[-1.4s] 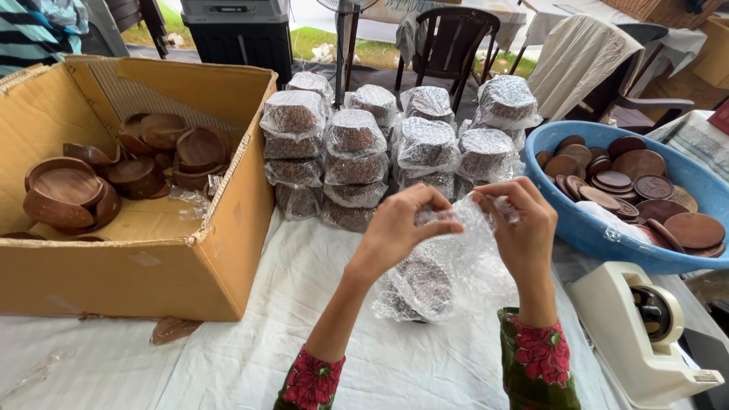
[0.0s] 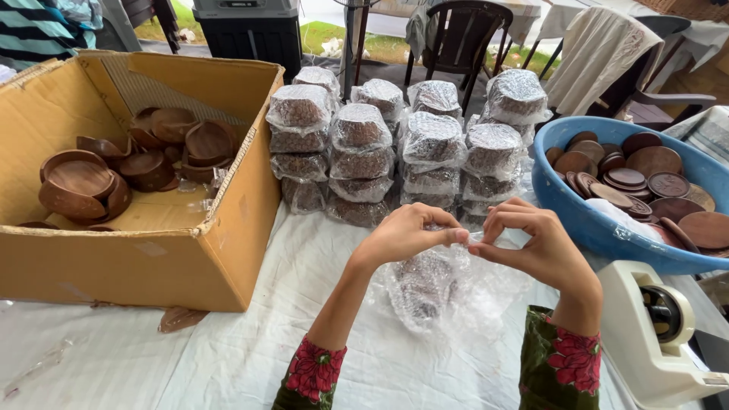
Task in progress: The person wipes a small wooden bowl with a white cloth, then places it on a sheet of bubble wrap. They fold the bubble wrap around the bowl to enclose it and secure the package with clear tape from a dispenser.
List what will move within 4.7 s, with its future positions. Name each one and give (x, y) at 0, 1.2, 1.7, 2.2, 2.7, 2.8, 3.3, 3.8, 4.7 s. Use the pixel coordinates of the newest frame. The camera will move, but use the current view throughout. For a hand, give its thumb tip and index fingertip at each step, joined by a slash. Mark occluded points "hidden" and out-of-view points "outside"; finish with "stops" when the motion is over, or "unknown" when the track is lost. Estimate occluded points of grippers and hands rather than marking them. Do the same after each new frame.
clear bubble wrap sheet: (447, 279) (410, 251) (427, 258) (415, 275) (412, 276) (411, 276) (408, 275) (389, 255) (388, 268)
left hand: (467, 239)/(460, 236) (396, 169)/(393, 178) (424, 186)/(408, 181) (440, 199)/(429, 201) (438, 196)/(429, 200) (433, 191)/(424, 198) (397, 174)/(392, 182) (376, 162)/(367, 172) (436, 215)/(420, 217)
right hand: (473, 254)/(487, 247) (536, 234)/(539, 187) (467, 214)/(460, 198) (454, 214)/(455, 178) (455, 229)/(458, 218) (453, 232)/(458, 221) (451, 253)/(455, 246) (476, 199)/(488, 163) (452, 223)/(509, 143)

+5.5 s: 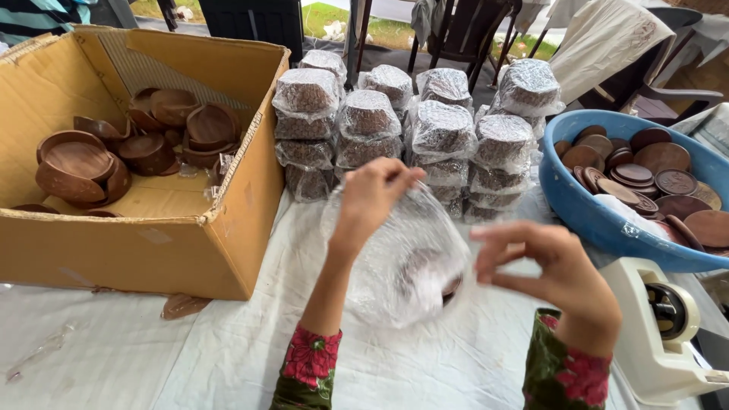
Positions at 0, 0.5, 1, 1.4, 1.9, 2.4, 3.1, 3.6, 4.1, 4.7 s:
clear bubble wrap sheet: (399, 253) (432, 286) stops
scrap of clear tape: (472, 204) (479, 202) (482, 206) (476, 213) (480, 195) (475, 190) (493, 196) (486, 196) (495, 185) (153, 287)
left hand: (422, 174)/(412, 187) (473, 208)/(475, 185) (478, 214)/(487, 172) (477, 216)/(487, 195) (469, 196)/(478, 184) (468, 190)/(470, 181) (485, 203)/(493, 190) (475, 200)/(474, 204) (486, 213)/(494, 191) (152, 256)/(143, 166)
right hand: (488, 287)/(477, 232) (484, 210)/(492, 167) (497, 203)/(488, 199) (486, 215)/(481, 210) (486, 203)/(487, 178) (482, 192)/(483, 182) (496, 197)/(499, 183) (501, 196)/(501, 182) (510, 187)/(505, 178) (496, 188)/(484, 186)

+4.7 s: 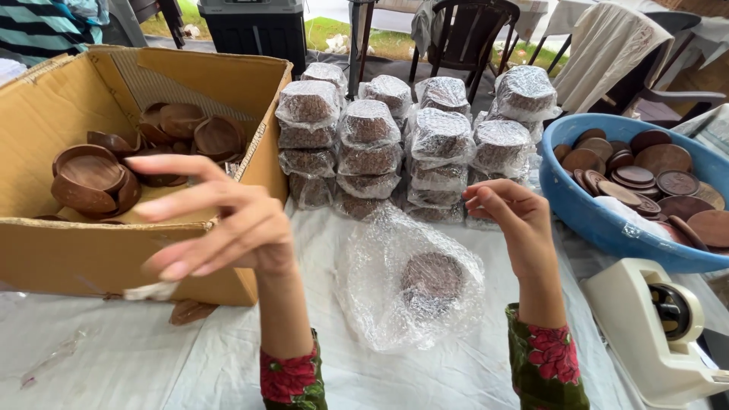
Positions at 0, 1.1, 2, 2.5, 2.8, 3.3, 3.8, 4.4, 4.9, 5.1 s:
clear bubble wrap sheet: (410, 280) (493, 205) (484, 188) (465, 232) (453, 240) (444, 230) (457, 234) (434, 243) (428, 257) (441, 247)
left hand: (149, 262)/(140, 177) (452, 228)/(408, 162) (416, 159)/(378, 142) (469, 215)/(470, 191) (459, 203)/(460, 194) (452, 185)/(448, 170) (466, 197)/(456, 192) (432, 174)/(429, 178) (423, 167)/(419, 171) (423, 172)/(419, 166)
right hand: (486, 191)/(474, 188) (558, 178)/(562, 167) (505, 200)/(510, 191) (490, 223)/(494, 204) (500, 203)/(497, 198) (505, 198)/(505, 194) (479, 206)/(499, 192) (516, 182)/(527, 156) (468, 224)/(484, 213) (480, 211)/(492, 202)

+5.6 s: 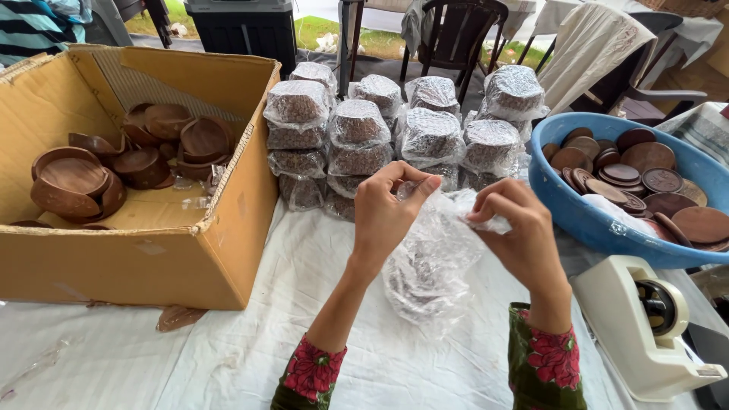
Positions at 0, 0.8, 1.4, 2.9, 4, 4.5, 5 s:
clear bubble wrap sheet: (433, 256) (435, 261) (453, 233) (421, 305) (407, 314) stops
scrap of clear tape: hidden hidden (529, 188) (494, 198) (457, 201) (471, 193) (466, 193)
left hand: (441, 183)/(428, 185) (461, 206)/(455, 196) (417, 190)/(410, 162) (487, 239)/(461, 243) (454, 190)/(448, 188) (468, 200)/(462, 159) (459, 198)/(465, 191)
right hand: (467, 219)/(483, 214) (471, 214)/(471, 210) (531, 187)/(535, 176) (503, 193)/(509, 185) (468, 214)/(457, 177) (484, 190)/(483, 183) (477, 194)/(474, 182)

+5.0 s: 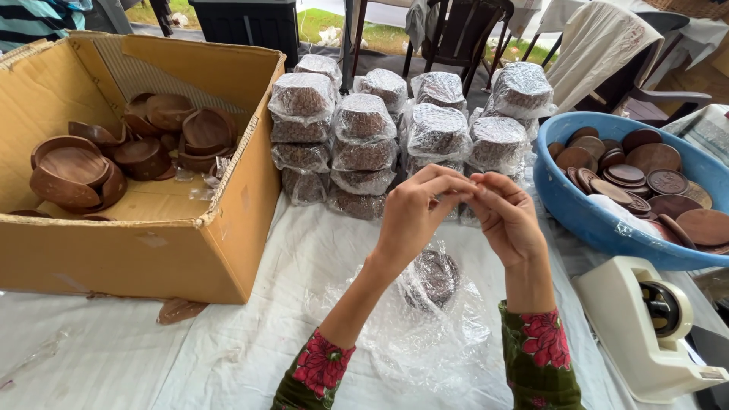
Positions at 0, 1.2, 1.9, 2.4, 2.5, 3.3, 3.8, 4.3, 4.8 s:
clear bubble wrap sheet: (410, 310) (374, 307) (431, 259) (450, 262) (428, 271) (423, 260) (427, 270) (428, 279) (437, 280)
scrap of clear tape: (472, 189) (109, 137) hidden hidden hidden hidden hidden hidden hidden
left hand: (465, 194)/(472, 186) (144, 166)/(178, 91) (411, 210)/(377, 149) (429, 183)/(420, 183) (435, 195)/(426, 190) (395, 177)/(385, 171) (434, 211)/(416, 179) (434, 198)/(419, 193) (452, 199)/(444, 193)
right hand: (482, 191)/(480, 178) (383, 280)/(385, 223) (485, 200)/(483, 191) (486, 201)/(521, 172) (466, 217)/(506, 150) (497, 196)/(534, 157) (451, 208)/(455, 204) (436, 220)/(444, 206) (462, 196)/(461, 197)

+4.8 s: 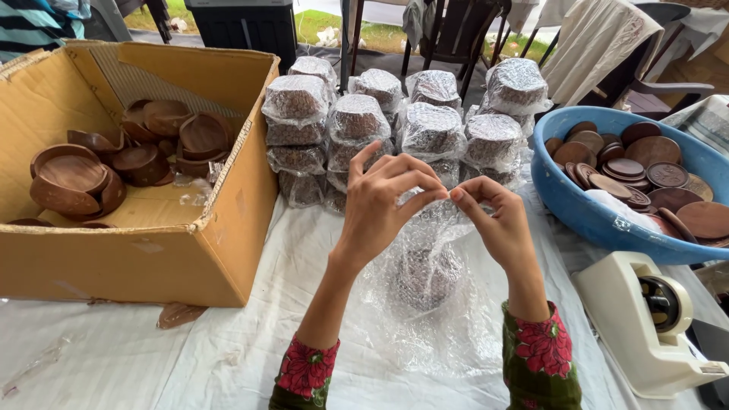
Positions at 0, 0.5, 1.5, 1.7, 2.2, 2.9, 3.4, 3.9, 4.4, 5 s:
clear bubble wrap sheet: (431, 279) (429, 277) (428, 284) (426, 285) (430, 286) (433, 275) (440, 251) (434, 269) (457, 265) (464, 273)
scrap of clear tape: (448, 195) (339, 150) (249, 140) (261, 136) (226, 154) stops
left hand: (444, 198)/(437, 192) (340, 143)/(334, 152) (254, 143)/(246, 146) (268, 132)/(255, 148) (266, 145)/(274, 138) (461, 223)/(448, 212) (403, 186)/(392, 183) (410, 186)/(402, 182) (456, 210)/(458, 186) (458, 211)/(450, 204)
right hand: (456, 195)/(455, 196) (464, 216)/(467, 208) (462, 214)/(462, 208) (462, 212)/(464, 206) (468, 200)/(469, 195) (475, 203)/(473, 189) (566, 166)/(568, 165) (453, 222)/(460, 182) (483, 206)/(492, 199) (472, 216)/(477, 205)

